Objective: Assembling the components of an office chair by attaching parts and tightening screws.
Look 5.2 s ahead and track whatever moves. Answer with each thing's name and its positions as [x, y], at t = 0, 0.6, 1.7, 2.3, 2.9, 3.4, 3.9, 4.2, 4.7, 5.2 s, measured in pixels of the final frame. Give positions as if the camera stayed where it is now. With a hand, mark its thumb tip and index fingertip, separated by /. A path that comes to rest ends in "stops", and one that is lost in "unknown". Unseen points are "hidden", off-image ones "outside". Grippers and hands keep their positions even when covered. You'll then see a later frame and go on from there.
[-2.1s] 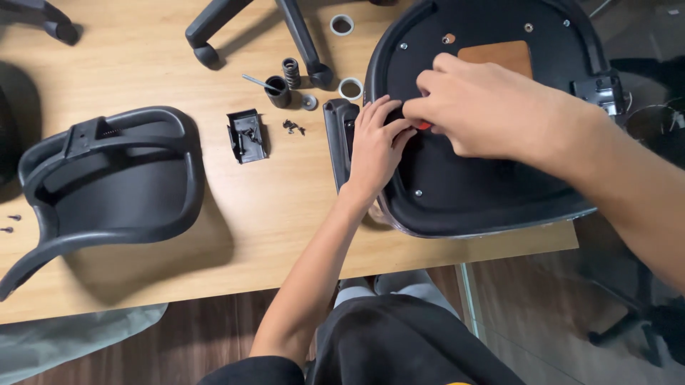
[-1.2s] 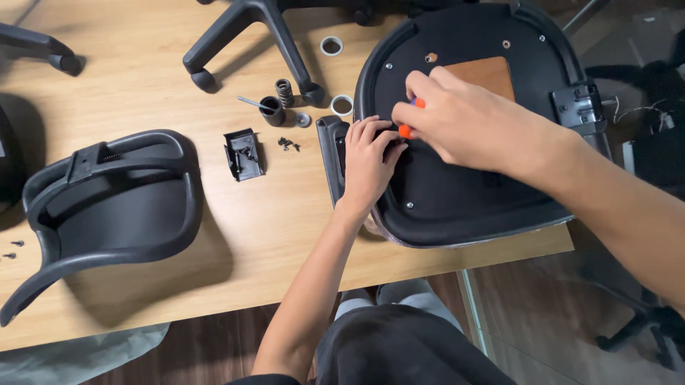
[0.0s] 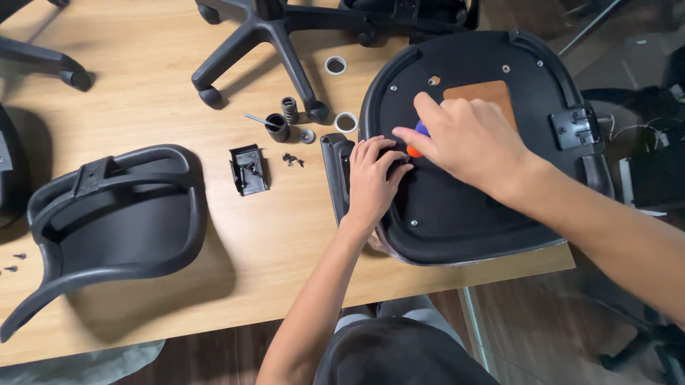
blue and orange screwdriver: [420, 139] [423, 150] [421, 148] [421, 149] [423, 145] [415, 144] [428, 143] [423, 145] [435, 143] [419, 148]
right hand: [402, 140]/[428, 117] [430, 162]/[428, 144] [427, 159]/[420, 141] [418, 140]/[439, 132] [420, 156]/[427, 134] [406, 161]/[418, 142] [416, 145]/[438, 126] [414, 142]/[439, 127] [430, 147]/[436, 123] [412, 151]/[434, 130]

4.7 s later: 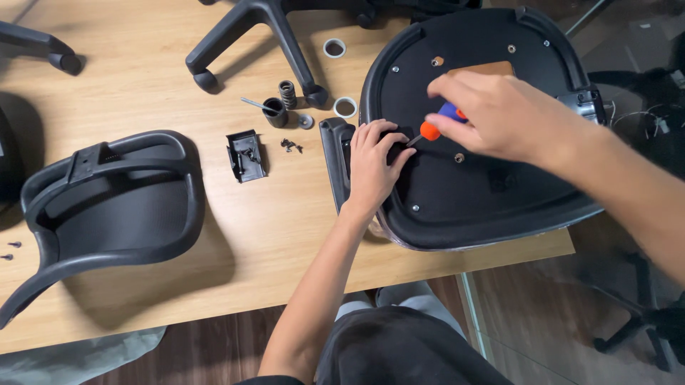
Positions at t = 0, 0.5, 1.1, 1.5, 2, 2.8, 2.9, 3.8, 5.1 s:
blue and orange screwdriver: [439, 123] [422, 128] [426, 122] [422, 127] [424, 123] [433, 121] [431, 122] [437, 119] [422, 127]
right hand: [434, 127]/[441, 102] [415, 131]/[438, 110] [416, 129]/[431, 101] [415, 128]/[438, 105] [421, 140]/[426, 106] [437, 129]/[439, 110] [435, 135]/[436, 112] [443, 125]/[445, 110] [421, 143]/[425, 120]

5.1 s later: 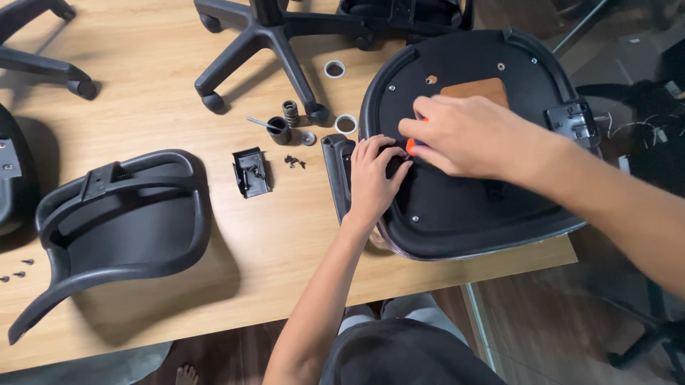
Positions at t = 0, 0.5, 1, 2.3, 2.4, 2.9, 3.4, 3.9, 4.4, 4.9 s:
right hand: [413, 158]/[416, 136] [410, 144]/[424, 125] [420, 151]/[426, 132] [413, 153]/[415, 127] [411, 139]/[435, 117] [421, 146]/[436, 124] [434, 153]/[427, 124] [415, 133]/[441, 117] [421, 151]/[425, 122] [434, 148]/[430, 126]

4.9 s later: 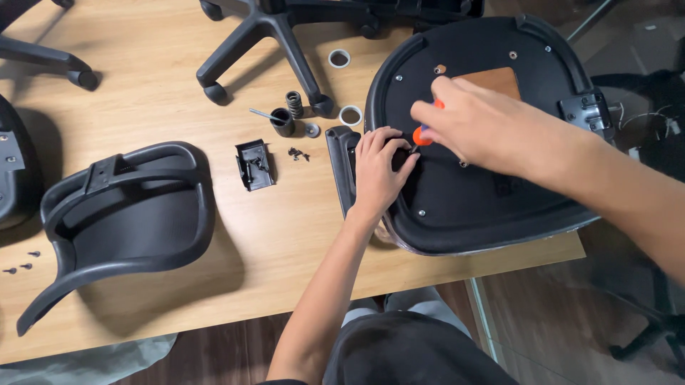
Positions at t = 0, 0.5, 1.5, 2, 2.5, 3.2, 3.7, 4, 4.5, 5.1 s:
blue and orange screwdriver: [426, 130] [437, 123] [425, 133] [432, 128] [432, 127] [434, 125] [439, 125] [445, 121] [430, 134] [427, 134]
right hand: [441, 140]/[438, 117] [429, 125]/[441, 86] [429, 161]/[414, 139] [424, 120]/[449, 107] [443, 139]/[438, 118] [427, 125]/[451, 104] [448, 133]/[441, 112] [427, 116]/[444, 83] [437, 149]/[426, 129] [428, 142]/[430, 124]

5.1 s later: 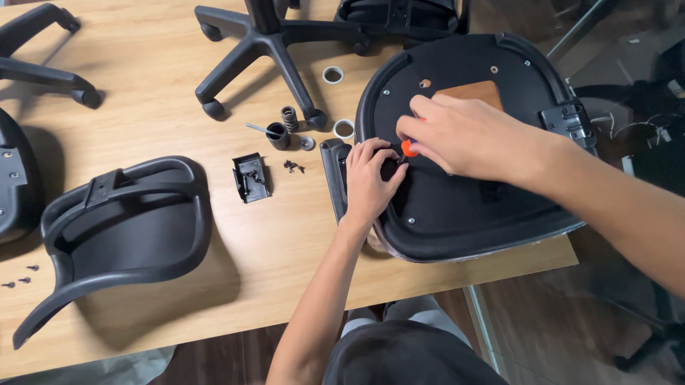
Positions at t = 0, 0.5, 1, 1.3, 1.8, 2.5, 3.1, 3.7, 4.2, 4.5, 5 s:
blue and orange screwdriver: [412, 145] [420, 138] [408, 140] [407, 134] [383, 115] [278, 195] [281, 207] [283, 192] [306, 151] [360, 125] [423, 143]
small black screw: hidden hidden hidden hidden [359, 157] [267, 222] [260, 216] [259, 222] [256, 224] stops
left hand: [404, 168]/[393, 158] [404, 169]/[394, 160] [406, 170]/[395, 160] [402, 170]/[395, 160] [368, 160]/[364, 147] [276, 218]/[276, 217] [266, 218]/[264, 216] [271, 222]/[262, 219] [248, 202]/[247, 194] [326, 160]/[328, 153] [389, 166]/[389, 159]
right hand: [414, 152]/[415, 136] [405, 133]/[423, 101] [414, 148]/[402, 127] [415, 141]/[397, 119] [399, 118]/[389, 89] [284, 197]/[278, 180] [289, 210]/[291, 203] [295, 186]/[291, 184] [317, 138]/[313, 137] [373, 103]/[368, 103] [439, 133]/[432, 117]

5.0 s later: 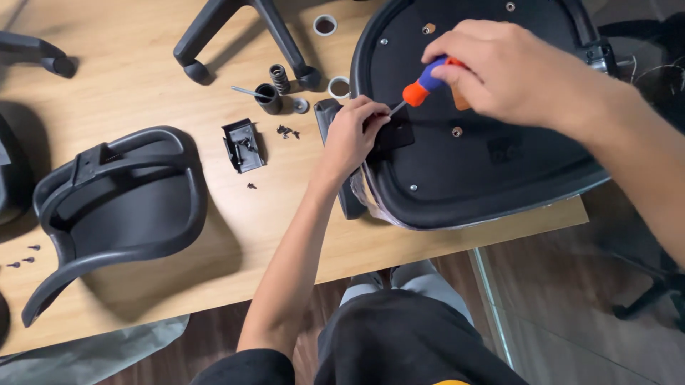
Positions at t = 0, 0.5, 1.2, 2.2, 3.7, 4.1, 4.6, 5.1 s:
blue and orange screwdriver: [422, 87] [378, 93] [373, 92] [368, 94] [361, 99] [354, 97] [347, 95] [359, 78]
left hand: [386, 118]/[385, 110] [369, 120]/[368, 113] [367, 125]/[360, 115] [369, 125]/[363, 116] [368, 129]/[359, 114] [367, 103]/[368, 88] stops
right hand: [440, 73]/[433, 55] [376, 97]/[375, 68] [367, 95]/[374, 67] [353, 99]/[378, 71] [348, 94]/[363, 83] [333, 84]/[364, 69] [337, 100]/[345, 84] [343, 98]/[369, 63]

